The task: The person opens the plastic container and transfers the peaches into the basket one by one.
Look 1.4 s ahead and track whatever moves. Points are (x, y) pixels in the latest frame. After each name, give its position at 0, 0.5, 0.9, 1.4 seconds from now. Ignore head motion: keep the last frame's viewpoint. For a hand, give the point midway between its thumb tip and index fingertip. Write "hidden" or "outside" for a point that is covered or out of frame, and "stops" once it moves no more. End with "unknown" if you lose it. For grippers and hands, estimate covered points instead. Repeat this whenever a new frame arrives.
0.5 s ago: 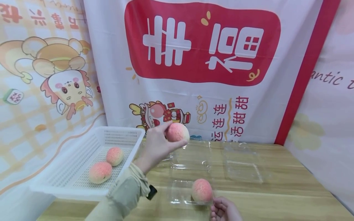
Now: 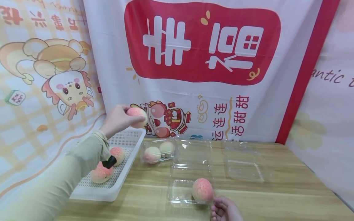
pink and yellow peach: (137, 117) (127, 137) (127, 147) (128, 151)
left hand: (138, 118) (126, 134) (128, 144) (132, 134)

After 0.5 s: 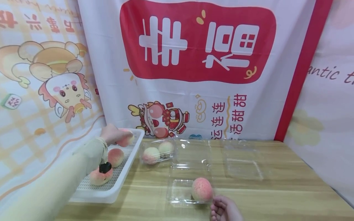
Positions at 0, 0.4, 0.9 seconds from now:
pink and yellow peach: (125, 138) (125, 148) (126, 152)
left hand: (125, 135) (127, 145) (130, 135)

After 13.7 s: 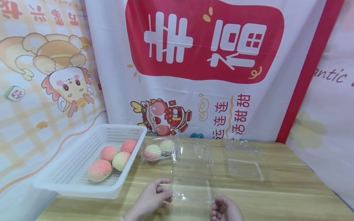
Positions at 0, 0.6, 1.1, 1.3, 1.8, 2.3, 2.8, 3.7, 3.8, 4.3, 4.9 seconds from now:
clear plastic clamshell container: (192, 172) (201, 158) (208, 151) (209, 152) (215, 152) stops
clear plastic container with two pale peaches: (159, 150) (159, 150) (159, 150) (159, 150) (159, 150) (159, 150) (159, 150) (161, 149) (161, 149) (163, 145) (169, 141)
left hand: (169, 187) (178, 162) (183, 152) (183, 156) (189, 158) (156, 161) (142, 161) (145, 154) (145, 154) (147, 152) (155, 153)
right hand: (212, 199) (219, 170) (216, 164) (216, 165) (210, 174) (192, 155) (179, 150) (182, 150) (182, 150) (184, 143) (191, 141)

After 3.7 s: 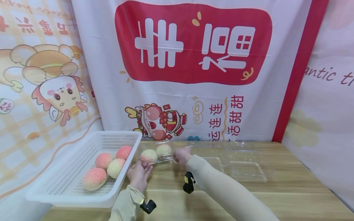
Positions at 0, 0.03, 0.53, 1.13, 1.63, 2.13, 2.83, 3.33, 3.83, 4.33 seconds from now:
clear plastic container with two pale peaches: (156, 153) (156, 153) (158, 150) (163, 145) (166, 153) (170, 165) (183, 178) (186, 182) (184, 186) (186, 186)
left hand: (140, 160) (140, 159) (141, 158) (149, 158) (146, 166) (147, 177) (159, 188) (163, 193) (162, 194) (165, 196)
right hand: (177, 154) (176, 154) (179, 146) (185, 144) (187, 156) (190, 169) (206, 185) (207, 192) (205, 195) (207, 193)

